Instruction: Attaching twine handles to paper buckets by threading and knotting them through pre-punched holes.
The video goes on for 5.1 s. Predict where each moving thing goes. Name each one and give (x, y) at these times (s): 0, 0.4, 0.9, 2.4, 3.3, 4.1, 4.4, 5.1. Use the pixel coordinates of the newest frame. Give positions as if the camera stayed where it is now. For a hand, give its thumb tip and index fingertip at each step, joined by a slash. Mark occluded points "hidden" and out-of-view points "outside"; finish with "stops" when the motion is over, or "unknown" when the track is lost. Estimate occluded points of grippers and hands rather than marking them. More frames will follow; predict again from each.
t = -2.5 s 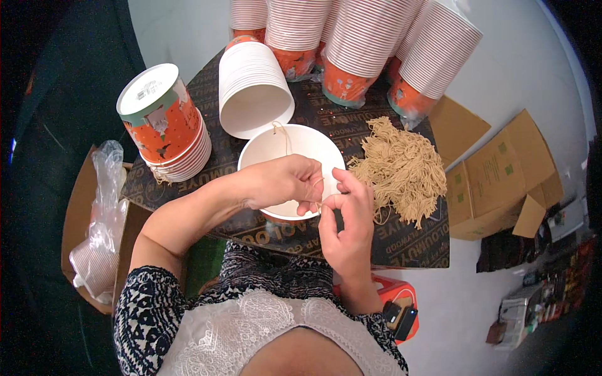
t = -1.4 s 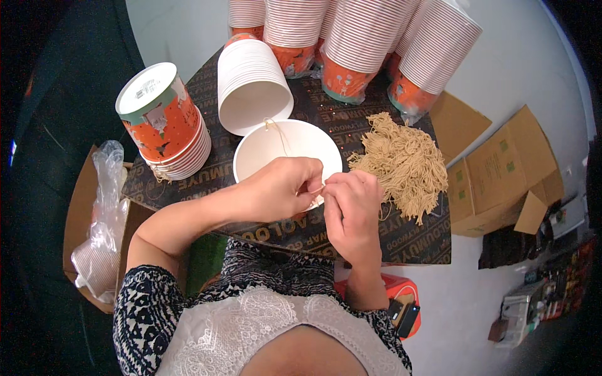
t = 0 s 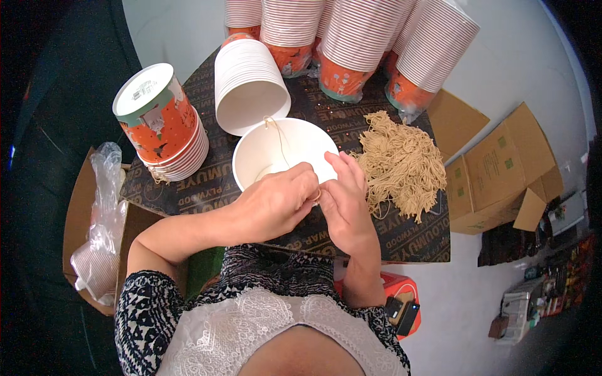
piece of tan twine: (315, 196) (316, 195) (308, 198) (301, 186) (307, 206) (303, 206) (306, 195) (303, 197)
left hand: (311, 203)/(307, 194) (310, 196)/(303, 193) (304, 183)/(298, 184) (307, 173)/(310, 170) (306, 199)/(296, 200) (291, 209)/(292, 205) (293, 194)/(293, 192) (297, 186)/(301, 185)
right hand: (320, 194)/(319, 190) (322, 194)/(326, 191) (321, 215)/(323, 214) (308, 203)/(313, 198) (320, 207)/(320, 207) (310, 213)/(318, 210) (310, 215)/(314, 211) (306, 219)/(308, 216)

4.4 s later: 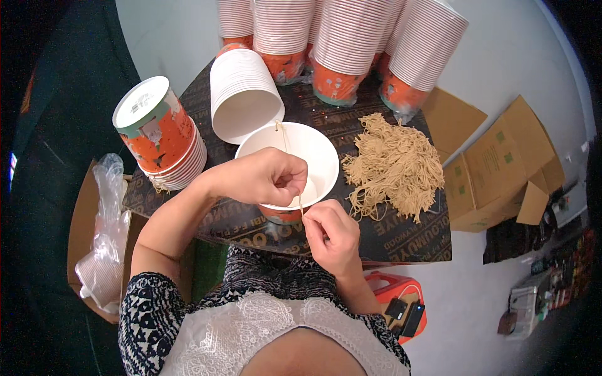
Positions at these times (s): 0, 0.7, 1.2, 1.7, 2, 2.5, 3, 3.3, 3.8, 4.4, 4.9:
piece of tan twine: (300, 199) (297, 202) (294, 200) (298, 200) (303, 197) (309, 189) (307, 188) (307, 187) (309, 186) (310, 186) (331, 182)
left hand: (287, 198)/(288, 197) (291, 191)/(295, 190) (302, 184)/(312, 170) (295, 202)/(321, 180) (295, 200)/(312, 182) (282, 212)/(286, 207) (288, 219)/(287, 216) (289, 215)/(289, 212) (289, 209)/(293, 204) (294, 220)/(291, 210) (291, 223)/(287, 218)
right hand: (305, 219)/(309, 215) (301, 223)/(303, 220) (299, 223)/(301, 219) (301, 213)/(306, 209) (298, 216)/(304, 212) (305, 213)/(310, 210) (306, 208)/(308, 210) (304, 210)/(304, 208) (302, 214)/(305, 210) (306, 211)/(308, 211) (337, 192)/(339, 199)

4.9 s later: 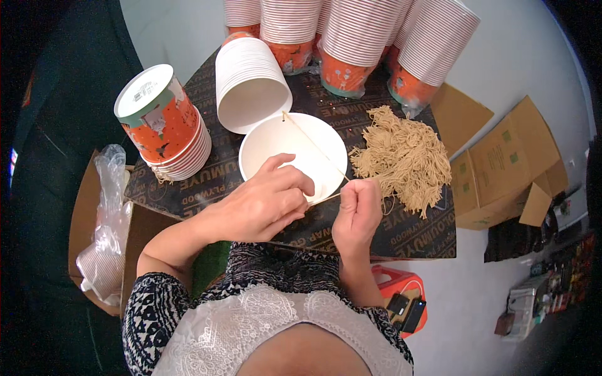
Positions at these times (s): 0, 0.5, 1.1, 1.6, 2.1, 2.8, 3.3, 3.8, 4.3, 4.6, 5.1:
orange paper bucket with white interior: (293, 162) (302, 163) (260, 191) (97, 183) (122, 88) (147, 92) (159, 110) stops
piece of tan twine: (341, 174) (352, 169) (347, 200) hidden hidden hidden hidden hidden hidden hidden hidden
orange paper bucket with white interior: (254, 102) (254, 102) (254, 102) (254, 102) (254, 102) (254, 102) (254, 102) (256, 102) (260, 106) (265, 123) (259, 157)
left hand: (300, 215)/(296, 209) (284, 209)/(283, 200) (205, 180)/(196, 185) (72, 166)/(69, 162) (170, 66)/(166, 61) (138, 60)/(126, 55) (168, 108)/(160, 85) (241, 85)/(245, 77) (244, 90)/(245, 83) (252, 91)/(248, 83) (218, 128)/(212, 129)
right hand: (346, 185)/(348, 191) (356, 177)/(358, 186) (354, 214)/(349, 210) (349, 196)/(340, 194) (343, 193)/(336, 194) (341, 195)/(333, 196) (334, 197)/(327, 199) (328, 198)/(322, 199) unknown

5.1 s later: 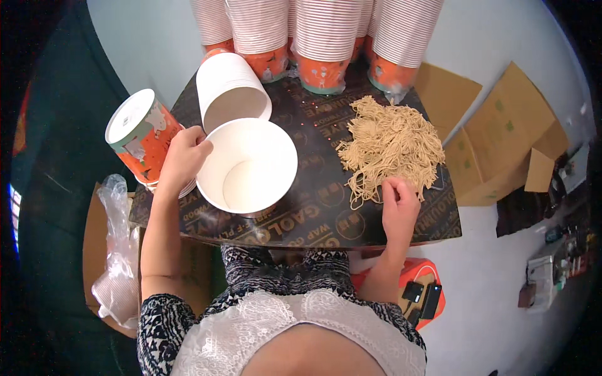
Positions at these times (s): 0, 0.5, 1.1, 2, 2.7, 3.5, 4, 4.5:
left hand: (205, 145)/(200, 147) (195, 161)/(192, 156) (195, 194)/(199, 193) (266, 217)/(261, 235) (261, 229)/(255, 239) (213, 208)/(215, 197) (249, 220)/(247, 212) (229, 199)/(229, 189)
right hand: (388, 183)/(388, 182) (407, 173)/(406, 172) (399, 152)/(399, 150) (281, 224)/(280, 225) (270, 236)/(272, 230) (280, 227)/(281, 227) (281, 224)/(290, 227) (284, 220)/(292, 225)

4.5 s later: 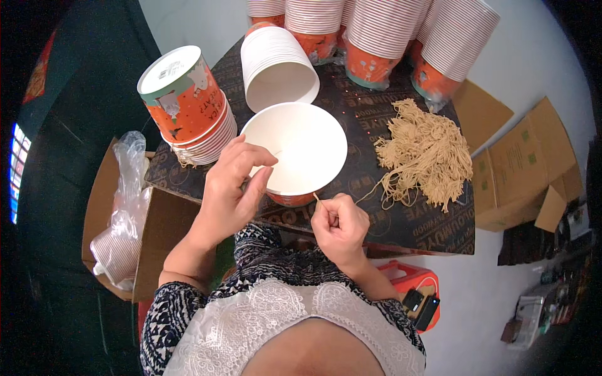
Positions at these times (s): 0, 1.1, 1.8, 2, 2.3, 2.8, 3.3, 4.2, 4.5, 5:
piece of tan twine: (359, 199) (318, 197) (326, 182) (328, 181) (327, 183) (328, 177) (335, 174) (336, 162) (345, 162) (350, 162)
left hand: (267, 172)/(269, 162) (300, 178)/(297, 177) (310, 168)/(311, 170) (314, 171)/(327, 163) (314, 179)/(321, 175) (320, 175)/(310, 177) (332, 179)/(318, 181) (340, 176)/(337, 176) (334, 172)/(334, 175) (340, 174)/(338, 177)
right hand: (316, 204)/(325, 212) (315, 203)/(324, 204) (336, 171)/(338, 164) (336, 175)/(337, 167) (338, 178)/(337, 172) (339, 167)/(339, 162) (347, 167)/(345, 166) (345, 156)/(347, 152) (357, 174)/(355, 165) (352, 171)/(352, 165)

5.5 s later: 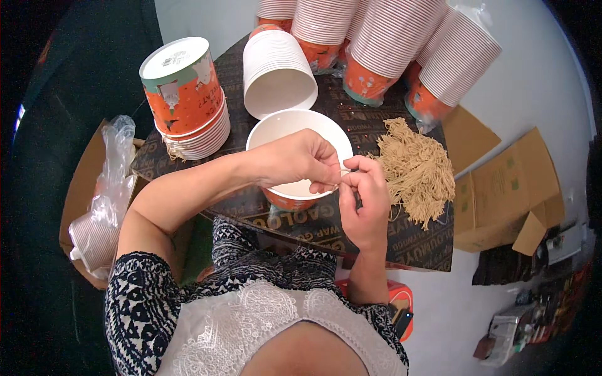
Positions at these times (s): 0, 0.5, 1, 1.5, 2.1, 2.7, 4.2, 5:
piece of tan twine: (342, 174) (338, 176) (335, 180) (324, 183) (326, 176) (326, 175) (316, 186) (319, 192)
left hand: (335, 184)/(331, 186) (330, 185)/(327, 182) (325, 193)/(323, 186) (315, 192)/(321, 181) (312, 190)/(303, 180) (309, 192)/(304, 180) (302, 172)/(300, 168) (309, 189)/(313, 181)
right hand: (343, 185)/(346, 179) (336, 190)/(338, 187) (346, 184)/(344, 171) (332, 184)/(329, 164) (326, 183)/(320, 170) (319, 187)/(313, 181) (318, 200)/(321, 198) (325, 185)/(321, 186)

